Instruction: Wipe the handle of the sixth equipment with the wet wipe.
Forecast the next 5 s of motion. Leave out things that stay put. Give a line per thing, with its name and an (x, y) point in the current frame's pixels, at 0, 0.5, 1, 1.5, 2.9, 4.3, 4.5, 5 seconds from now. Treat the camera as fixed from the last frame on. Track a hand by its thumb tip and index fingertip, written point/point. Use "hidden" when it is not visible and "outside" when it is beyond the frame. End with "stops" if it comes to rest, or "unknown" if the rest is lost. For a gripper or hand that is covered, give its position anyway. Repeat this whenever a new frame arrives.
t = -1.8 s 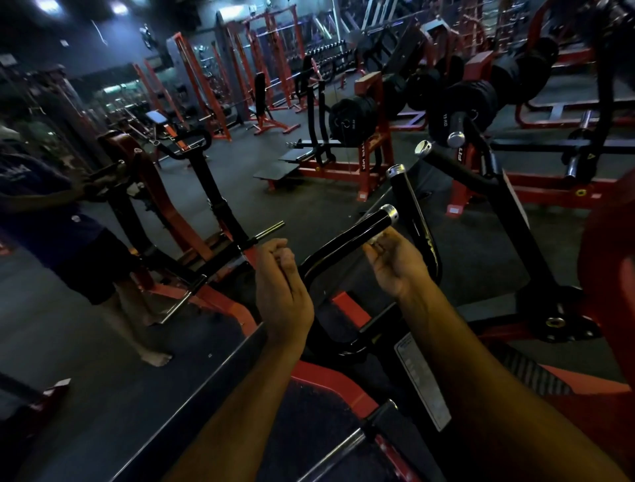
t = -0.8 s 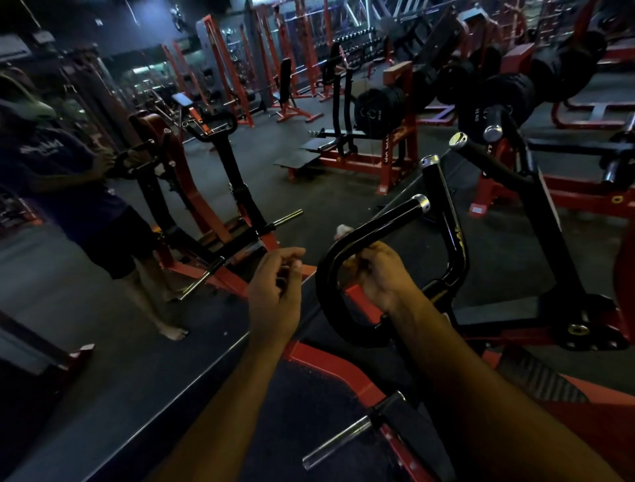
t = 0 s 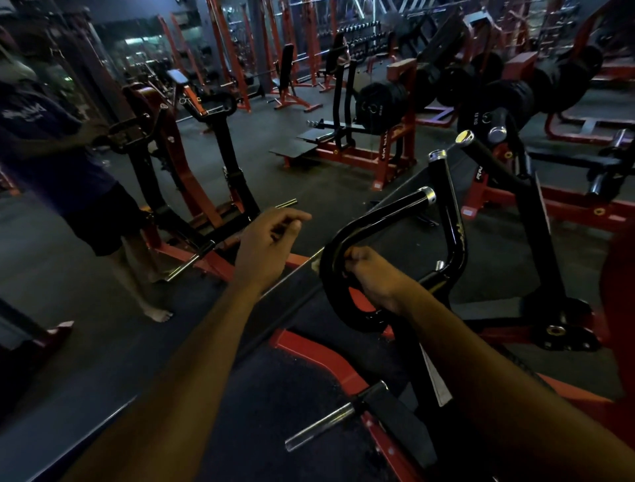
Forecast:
small white wet wipe: (316, 265) (344, 243) (371, 221) (337, 252) hidden (500, 295) (539, 267) (520, 159)
left hand: (298, 223)/(310, 219) (337, 217)/(353, 208) (353, 210)/(373, 208) (373, 216)/(398, 207) (368, 215)/(383, 205) (461, 202)/(467, 162) (477, 179)/(472, 140) (448, 165)/(441, 170)
right hand: (332, 270)/(318, 271) (358, 301)/(361, 307) (366, 222)/(364, 214) (335, 251)/(336, 243) (380, 338)/(389, 321) (495, 302)/(508, 289) (535, 267)/(543, 267) (517, 157)/(514, 146)

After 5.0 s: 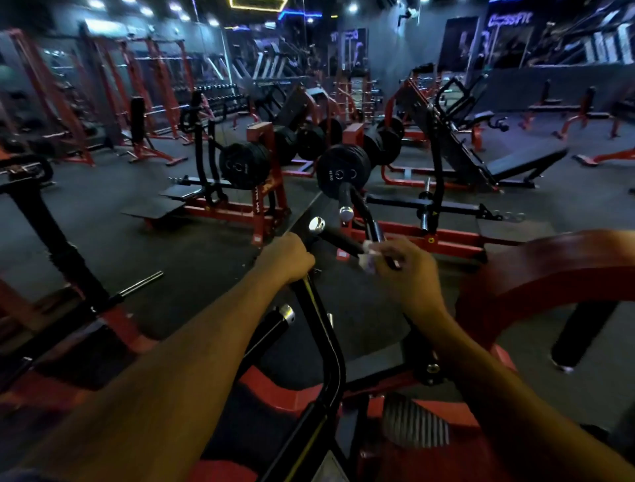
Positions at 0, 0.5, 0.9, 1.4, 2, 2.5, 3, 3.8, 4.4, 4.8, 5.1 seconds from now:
small white wet wipe: (368, 257) (315, 221) (323, 227) (326, 224) (330, 226) (341, 237) (344, 237) (350, 242) (355, 242) (355, 242) (365, 243)
left hand: (305, 259)/(300, 262) (306, 258)/(298, 251) (308, 251)/(312, 214) (303, 243)/(310, 213) (306, 243)/(310, 214) (305, 241)/(312, 214) (306, 239)/(314, 212) (308, 238)/(315, 217) stops
right hand: (366, 255)/(360, 245) (318, 215)/(317, 217) (329, 231)/(325, 221) (330, 229)/(325, 219) (336, 238)/(331, 227) (346, 242)/(341, 233) (348, 240)/(341, 238) (351, 244)/(349, 236) (358, 251)/(356, 242) (359, 250)/(356, 241) (368, 248)/(365, 242)

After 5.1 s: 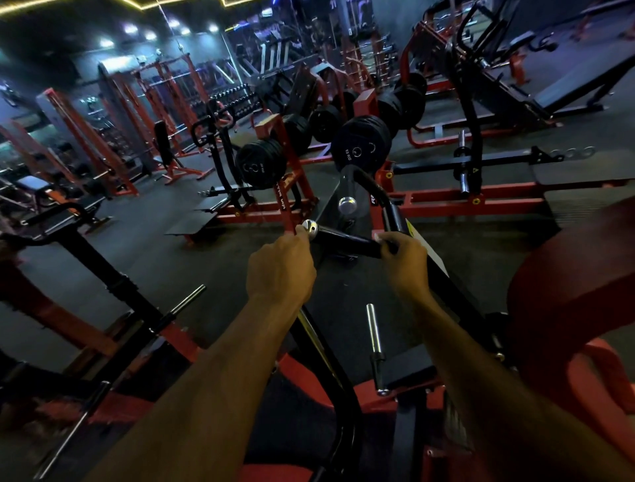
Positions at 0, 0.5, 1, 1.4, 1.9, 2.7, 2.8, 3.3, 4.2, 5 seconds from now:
small white wet wipe: (377, 237) (405, 240) (379, 237) (358, 234) (330, 231) (402, 257) (401, 260) (391, 266) (380, 263) (383, 263)
left hand: (300, 250)/(301, 223) (305, 250)/(304, 207) (307, 250)/(304, 207) (306, 246)/(304, 211) (305, 247)/(303, 215) (307, 246)/(304, 217) (310, 247)/(306, 217) (308, 250)/(307, 221) (308, 247)/(303, 215) (308, 244)/(304, 215)
right hand: (383, 243)/(378, 235) (408, 252)/(401, 242) (401, 245)/(388, 244) (388, 242)/(379, 238) (342, 246)/(337, 226) (402, 256)/(402, 257) (399, 259)/(401, 256) (389, 253)/(391, 252) (376, 267)/(375, 261) (378, 266)/(378, 260)

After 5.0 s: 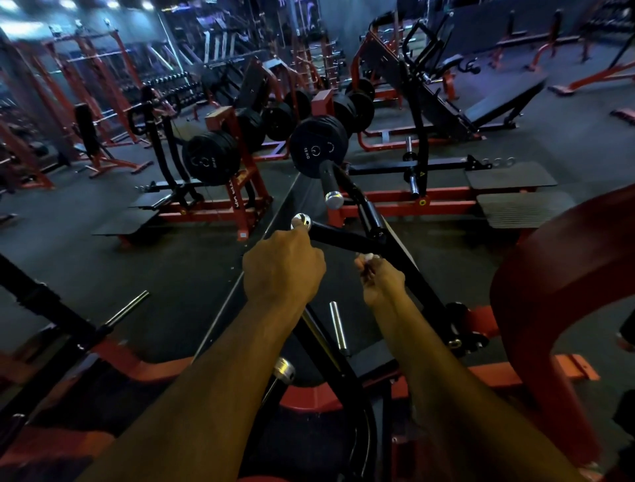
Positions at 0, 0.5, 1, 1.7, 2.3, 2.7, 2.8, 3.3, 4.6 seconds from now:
small white wet wipe: (368, 257) (342, 251) (316, 245) (319, 212) hidden hidden hidden hidden (381, 227)
left hand: (306, 238)/(298, 207) (303, 233)/(304, 211) (308, 232)/(306, 215) (305, 232)/(306, 233) (302, 234)/(302, 257) (304, 233)/(298, 232) (304, 234)/(294, 219) (303, 235)/(295, 215) (304, 246)/(301, 192)
right hand: (364, 261)/(363, 255) (340, 253)/(339, 250) (317, 246)/(308, 243) (328, 215)/(313, 209) (303, 208)/(303, 221) (305, 220)/(305, 238) (304, 218)/(297, 234) (334, 231)/(332, 247) (384, 235)/(381, 226)

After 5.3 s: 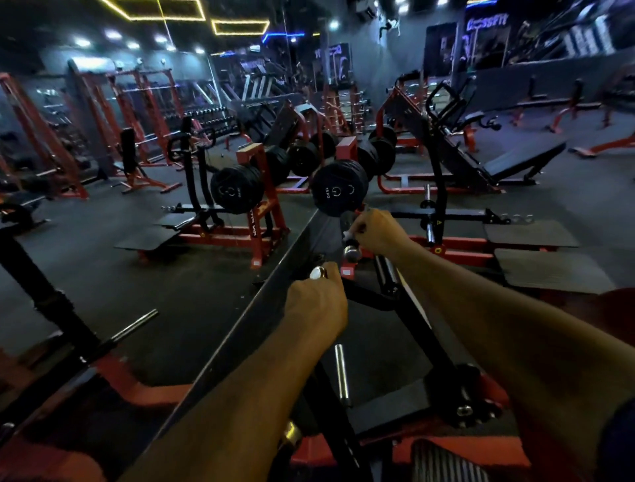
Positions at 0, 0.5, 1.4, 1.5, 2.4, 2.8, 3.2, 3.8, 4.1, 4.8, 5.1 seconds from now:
small white wet wipe: (348, 237) (346, 238) (343, 228) (342, 223) (347, 253) (361, 236) (343, 223) (339, 232) (340, 218) (354, 208) (355, 210)
left hand: (335, 301)/(325, 262) (354, 267)/(334, 267) (357, 274)/(344, 266) (359, 274)/(344, 268) (342, 258)/(337, 275) (345, 261)/(348, 242) (349, 262)/(354, 233) (348, 269)/(349, 234) stops
right hand: (357, 234)/(354, 238) (353, 234)/(348, 236) (347, 224)/(346, 227) (347, 219)/(346, 222) (350, 267)/(350, 258) (360, 242)/(358, 241) (349, 220)/(345, 220) (342, 224)/(339, 227) (343, 211)/(343, 218) (356, 211)/(356, 214) (356, 211)/(358, 213)

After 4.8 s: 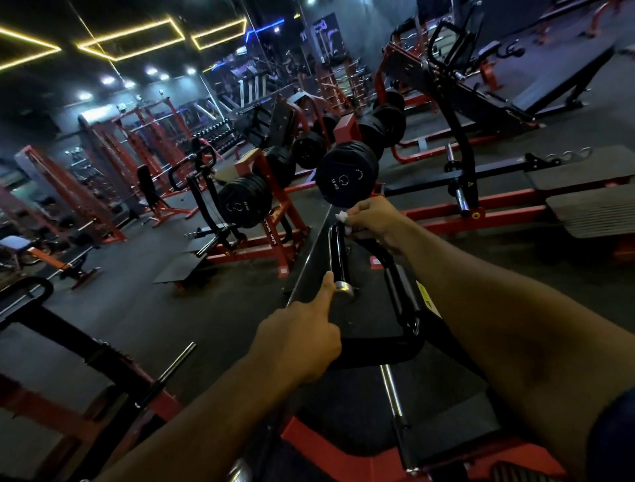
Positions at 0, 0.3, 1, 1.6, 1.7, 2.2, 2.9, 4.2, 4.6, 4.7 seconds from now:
small white wet wipe: (342, 217) (345, 217) (394, 256) (398, 250) (397, 250) (392, 252) hidden hidden (374, 260) (375, 260)
right hand: (345, 220)/(347, 223) (347, 218)/(351, 219) (390, 250)/(393, 252) (402, 257)/(403, 259) (404, 263)/(404, 269) (397, 258)/(393, 259) (378, 258)/(375, 256) (384, 257)/(376, 255) stops

